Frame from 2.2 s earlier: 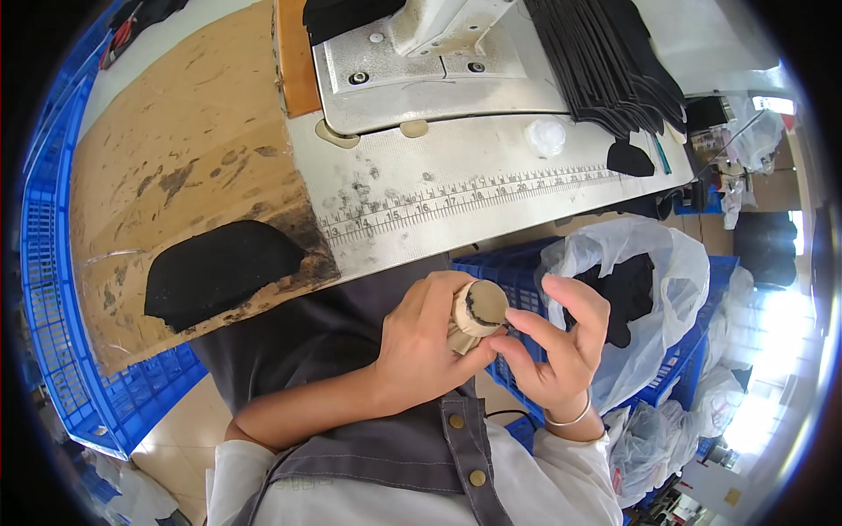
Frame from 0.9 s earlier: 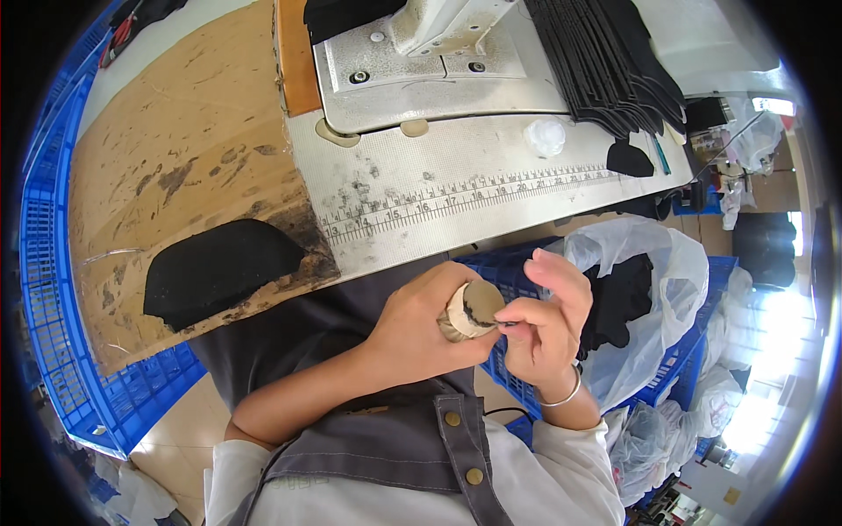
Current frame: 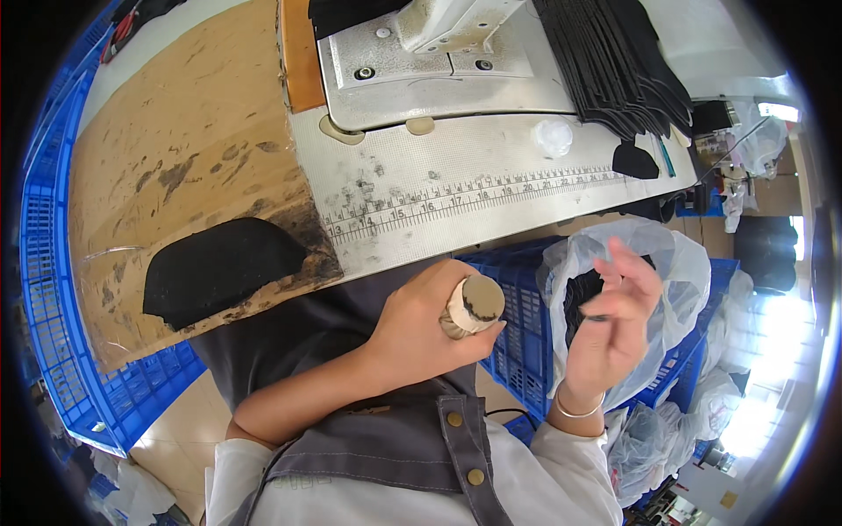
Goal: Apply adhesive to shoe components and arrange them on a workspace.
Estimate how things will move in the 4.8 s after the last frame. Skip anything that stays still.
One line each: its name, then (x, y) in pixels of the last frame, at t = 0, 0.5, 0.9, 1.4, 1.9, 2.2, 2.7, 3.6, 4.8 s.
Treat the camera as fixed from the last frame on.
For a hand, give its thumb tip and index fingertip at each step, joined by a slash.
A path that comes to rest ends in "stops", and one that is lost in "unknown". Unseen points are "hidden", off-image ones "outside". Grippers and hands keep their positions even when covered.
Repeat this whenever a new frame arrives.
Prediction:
tape-wrapped cylindrical metal tool: (472, 306) (480, 312) (470, 304) (483, 318) stops
left hand: (496, 333)/(480, 291) (493, 338)/(482, 291) (496, 324)/(476, 285) (495, 342)/(477, 291) (495, 341)/(476, 290) (492, 341)/(479, 289) (490, 351)/(481, 280) (492, 343)/(487, 291) (498, 339)/(480, 287)
right hand: (569, 335)/(565, 299) (492, 330)/(506, 312) (569, 343)/(585, 293) (496, 337)/(509, 319) (493, 342)/(516, 308) (505, 331)/(511, 320) (507, 362)/(537, 301) (632, 330)/(619, 321) (522, 363)/(537, 303)

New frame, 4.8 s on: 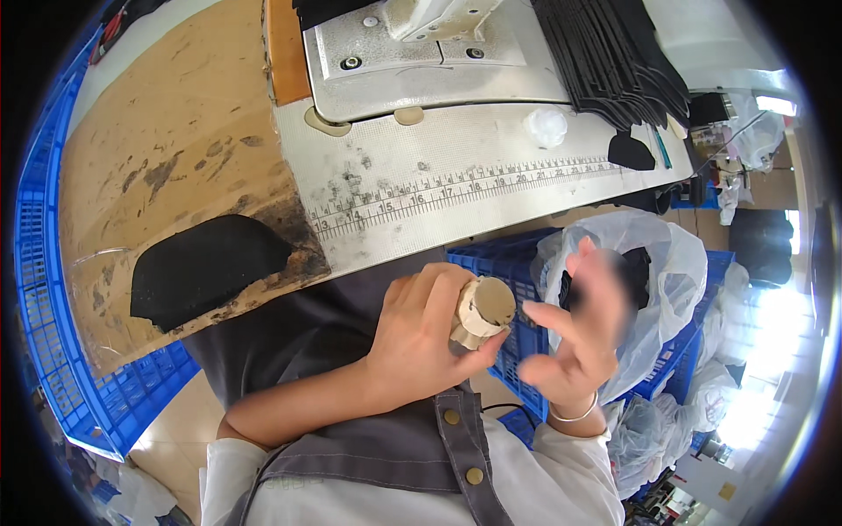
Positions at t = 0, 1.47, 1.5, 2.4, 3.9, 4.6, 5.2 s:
right hand: (519, 362)/(534, 298) (540, 348)/(563, 297) (525, 354)/(554, 298) (497, 339)/(527, 308) (503, 347)/(533, 307) (561, 356)/(567, 307) (491, 322)/(502, 306)

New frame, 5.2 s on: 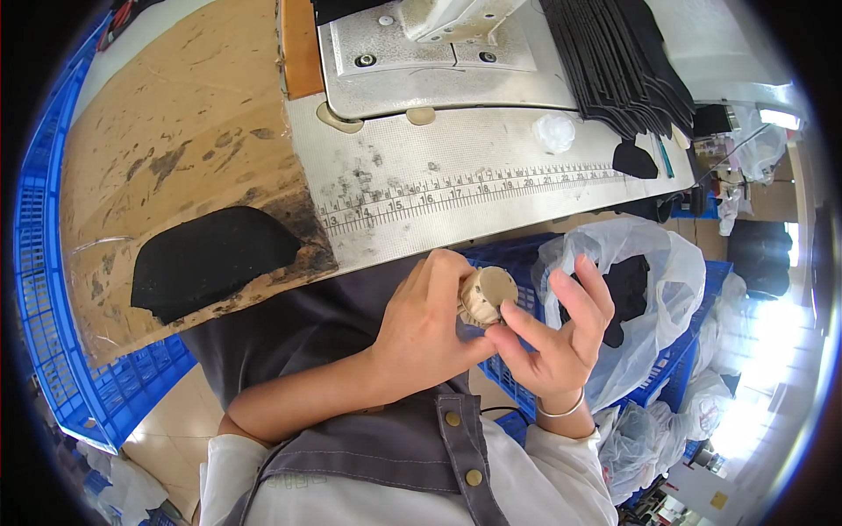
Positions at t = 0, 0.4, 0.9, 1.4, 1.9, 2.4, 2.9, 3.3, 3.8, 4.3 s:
right hand: (494, 324)/(506, 308) (496, 315)/(499, 307) (515, 352)/(525, 315) (498, 313)/(508, 293) (499, 317)/(517, 305) (572, 325)/(567, 310) (487, 343)/(517, 316) (493, 308)/(511, 302) (569, 305)/(571, 301) (492, 315)/(515, 303)

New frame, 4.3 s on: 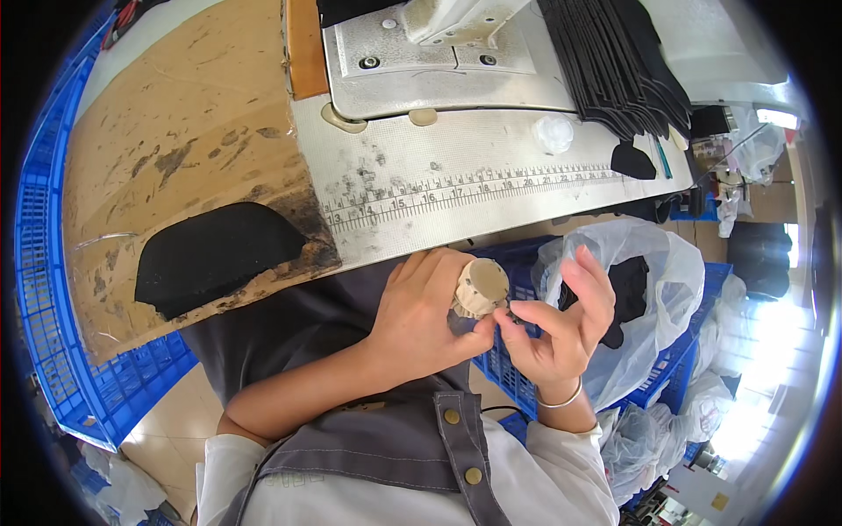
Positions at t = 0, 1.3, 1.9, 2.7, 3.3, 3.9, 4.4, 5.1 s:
tape-wrapped cylindrical metal tool: (479, 291) (477, 291) (478, 291) (492, 301) (493, 294) (505, 305) (492, 291) (502, 300)
left hand: (481, 318)/(474, 268) (482, 316)/(474, 269) (481, 315)/(473, 269) (490, 325)/(479, 281) (499, 319)/(484, 265) stops
right hand: (492, 311)/(515, 299) (500, 305)/(507, 298) (558, 280)/(568, 281) (523, 325)/(522, 311) (501, 326)/(528, 282) (527, 324)/(532, 319) (501, 321)/(515, 301) (524, 320)/(531, 315)

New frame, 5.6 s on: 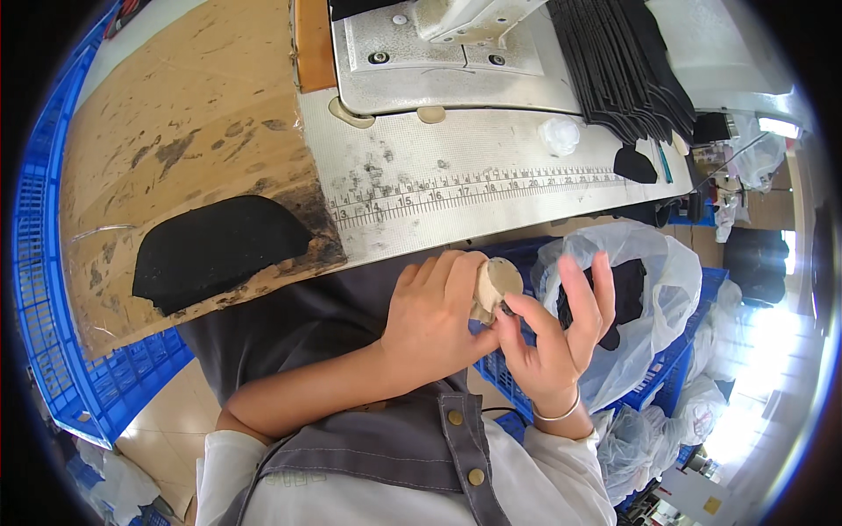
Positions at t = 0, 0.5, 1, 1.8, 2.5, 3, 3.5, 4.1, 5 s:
tape-wrapped cylindrical metal tool: (496, 288) (506, 300) (498, 293) (499, 293) (471, 290) (465, 392) (453, 373) (461, 365) (467, 368)
left hand: (496, 313)/(484, 261) (505, 326)/(496, 273) (499, 321)/(489, 269) (497, 316)/(484, 265) (481, 314)/(472, 264) (462, 406)/(495, 365) (461, 392)/(487, 349) (462, 386)/(488, 341) (468, 387)/(493, 348)
right hand: (513, 306)/(519, 297) (521, 320)/(528, 325) (517, 329)/(531, 320) (537, 320)/(538, 324) (547, 309)/(552, 289) (538, 347)/(542, 328) (615, 266)/(607, 264) (636, 173)/(641, 164) (638, 180)/(643, 175)

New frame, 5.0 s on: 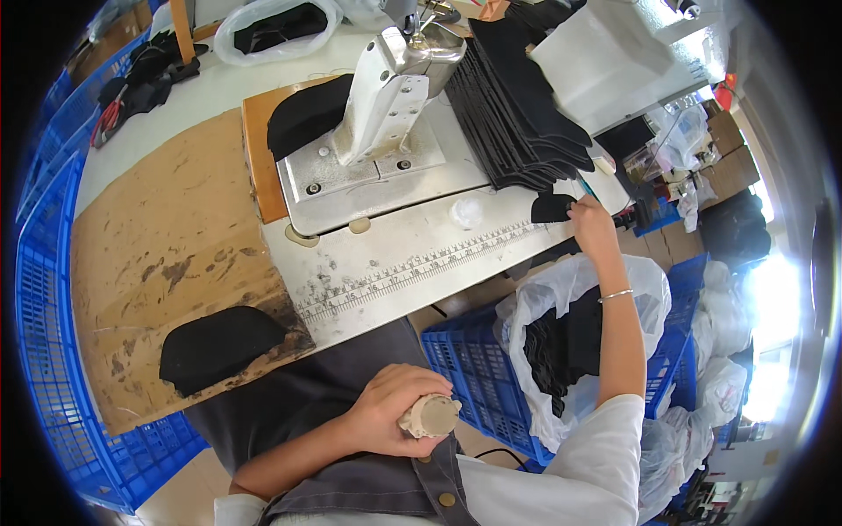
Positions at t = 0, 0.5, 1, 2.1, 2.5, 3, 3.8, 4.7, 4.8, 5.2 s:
tape-wrapped cylindrical metal tool: (430, 416) (436, 416) (437, 416) (403, 408) (408, 403) (413, 399) (388, 384) (356, 398) (354, 394) (362, 392)
left hand: (438, 432)/(446, 395) (442, 430)/(450, 393) (443, 430)/(452, 394) (427, 427)/(412, 387) (426, 420)/(414, 379) (431, 415)/(415, 374) (411, 408)/(401, 366) (387, 421)/(370, 380) (387, 425)/(368, 377) (388, 448)/(378, 369)
right hand: (569, 217)/(574, 210) (567, 203)/(573, 195) (577, 198)/(572, 197) (526, 288)/(517, 291) (579, 214)/(583, 210) (571, 202)/(579, 205) (440, 383)/(429, 364) (384, 389)/(390, 386) (385, 385)/(390, 379) (390, 417)/(381, 409)

